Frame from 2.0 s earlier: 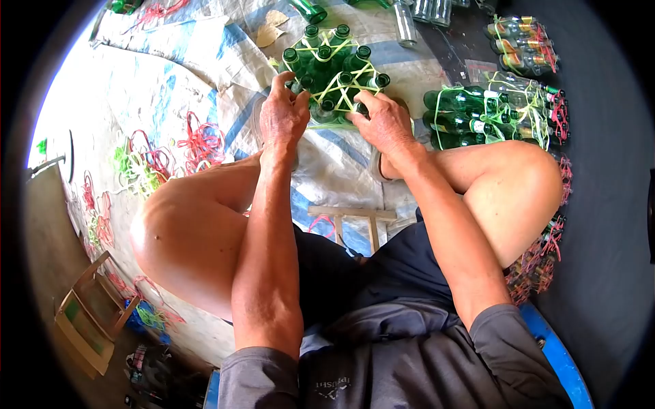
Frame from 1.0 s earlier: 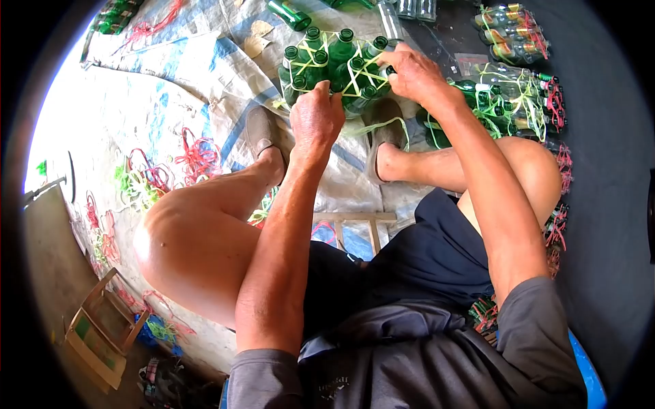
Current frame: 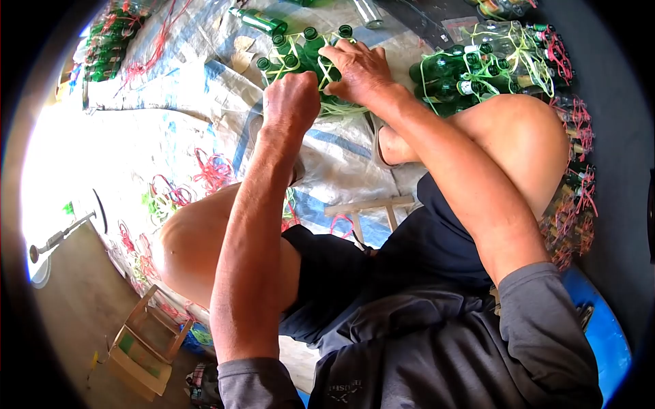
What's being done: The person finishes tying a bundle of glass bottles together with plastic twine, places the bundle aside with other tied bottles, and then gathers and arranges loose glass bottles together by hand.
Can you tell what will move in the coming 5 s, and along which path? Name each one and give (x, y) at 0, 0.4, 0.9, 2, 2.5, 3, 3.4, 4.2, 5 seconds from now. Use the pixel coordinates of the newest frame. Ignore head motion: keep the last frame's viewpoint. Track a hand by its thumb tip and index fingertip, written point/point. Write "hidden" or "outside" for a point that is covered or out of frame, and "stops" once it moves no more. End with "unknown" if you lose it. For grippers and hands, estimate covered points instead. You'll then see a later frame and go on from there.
bundle of green glass bottles tied with light green twine: (312, 70) (318, 68) (316, 69) (310, 71) (306, 75) (302, 74) (301, 75) (296, 78) (291, 79)
left hand: (314, 90)/(306, 90) (311, 75)/(308, 75) (312, 77)/(309, 72) (297, 89)/(293, 89) (300, 97)/(295, 99) (298, 99)/(296, 99) (296, 98)/(295, 100) (293, 95)/(295, 102) (294, 89)/(297, 98)
right hand: (331, 87)/(323, 51) (332, 85)/(324, 55) (333, 82)/(324, 52) (330, 83)/(323, 52) (328, 82)/(321, 51) (321, 73)/(308, 56) (308, 84)/(297, 90) (300, 83)/(295, 85) (303, 65)/(304, 60)

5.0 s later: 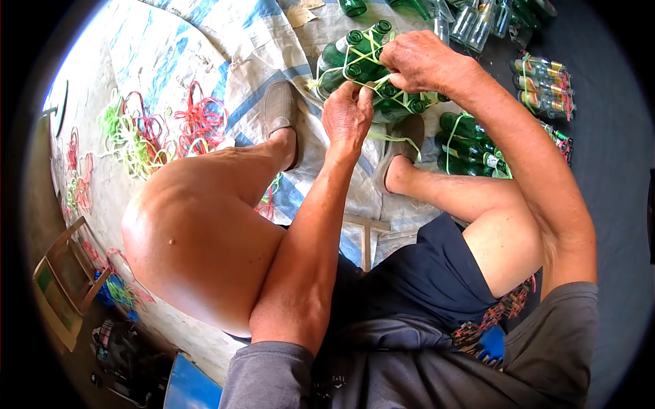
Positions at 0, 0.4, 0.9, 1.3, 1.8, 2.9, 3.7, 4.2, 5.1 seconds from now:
bundle of green glass bottles tied with light green twine: (375, 74) (376, 73) (376, 72) (375, 74) (377, 74) (388, 75) (397, 81) (406, 84) (399, 91)
left hand: (371, 85)/(362, 93) (370, 86)/(361, 91) (364, 84)/(360, 90) (365, 83)/(362, 87) (362, 87)/(361, 93) (358, 85)/(347, 70) (375, 99)/(359, 84) (392, 117)/(379, 103) (384, 139)/(370, 135)
right hand: (399, 71)/(402, 66) (400, 57)/(408, 53) (392, 43)/(394, 42) (386, 39)/(382, 38) (384, 38)/(377, 35) (404, 110)/(415, 100) (428, 108)/(432, 94) (444, 107)/(451, 95) (385, 118)/(382, 119)

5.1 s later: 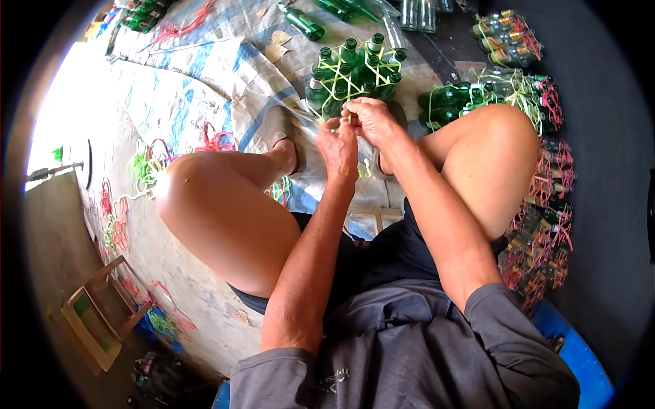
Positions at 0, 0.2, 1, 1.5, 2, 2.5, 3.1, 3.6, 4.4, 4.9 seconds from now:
left hand: (346, 117)/(340, 120) (350, 134)/(353, 136) (350, 99)/(350, 89) (349, 93)/(350, 90) (348, 89)/(349, 86) (346, 89)/(347, 85) (349, 88)/(346, 85) stops
right hand: (344, 102)/(343, 104) (346, 104)/(346, 107) (357, 98)/(356, 103) (356, 91)/(358, 98) (361, 99)/(366, 107) (356, 99)/(362, 104) (356, 75)/(355, 74) (358, 81)/(354, 76) (355, 79)/(350, 72) (352, 79)/(347, 72)

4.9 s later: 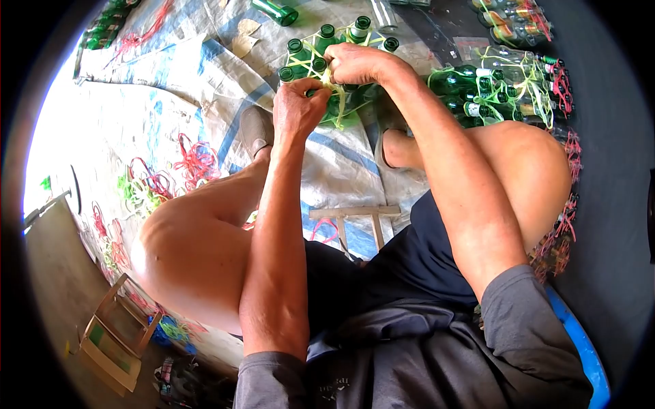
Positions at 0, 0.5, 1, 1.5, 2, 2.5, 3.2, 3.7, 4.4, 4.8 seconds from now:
right hand: (334, 77)/(327, 66) (333, 72)/(326, 57) (338, 83)/(334, 78) (334, 82)/(327, 79) (333, 84)/(324, 78) (331, 79)/(325, 79) (337, 94)/(338, 90) (345, 105)/(344, 103) (347, 128)/(350, 127) (344, 129)/(348, 129)

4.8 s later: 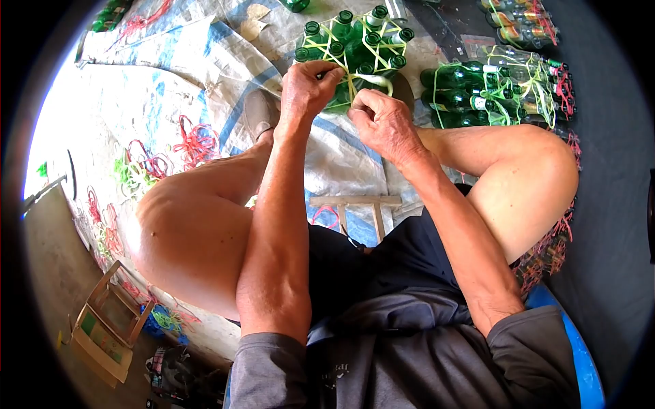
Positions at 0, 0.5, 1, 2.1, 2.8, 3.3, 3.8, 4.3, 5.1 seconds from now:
left hand: (341, 71)/(336, 68) (340, 70)/(336, 67) (340, 69)/(335, 66) (340, 69)/(337, 66) (324, 8)/(322, 0) unknown
right hand: (356, 110)/(360, 111) (356, 113)/(357, 114) (352, 116)/(353, 117) (354, 117)/(355, 116) (362, 119)/(363, 104) (389, 52)/(381, 38) (354, 44)/(318, 44) (348, 43)/(315, 41) (356, 43)/(308, 45)

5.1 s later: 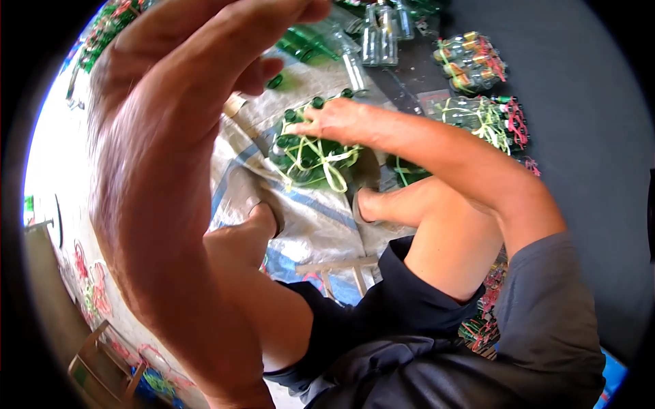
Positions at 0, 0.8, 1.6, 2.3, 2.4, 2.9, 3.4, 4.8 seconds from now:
bundle of green glass bottles tied with light green twine: (315, 145) (313, 144) (316, 135) (318, 121) (317, 122) (325, 99) (387, 48) (436, 65)
left hand: outside (144, 90)/(174, 44) (122, 151)/(141, 135) (264, 188)/(254, 191) stops
right hand: (327, 128)/(287, 132) (342, 128)/(300, 124) (332, 125)/(310, 124) (329, 125)/(317, 121) (330, 126)/(318, 122) (351, 101)/(326, 92) (427, 49)/(415, 25) (460, 66)/(461, 47)

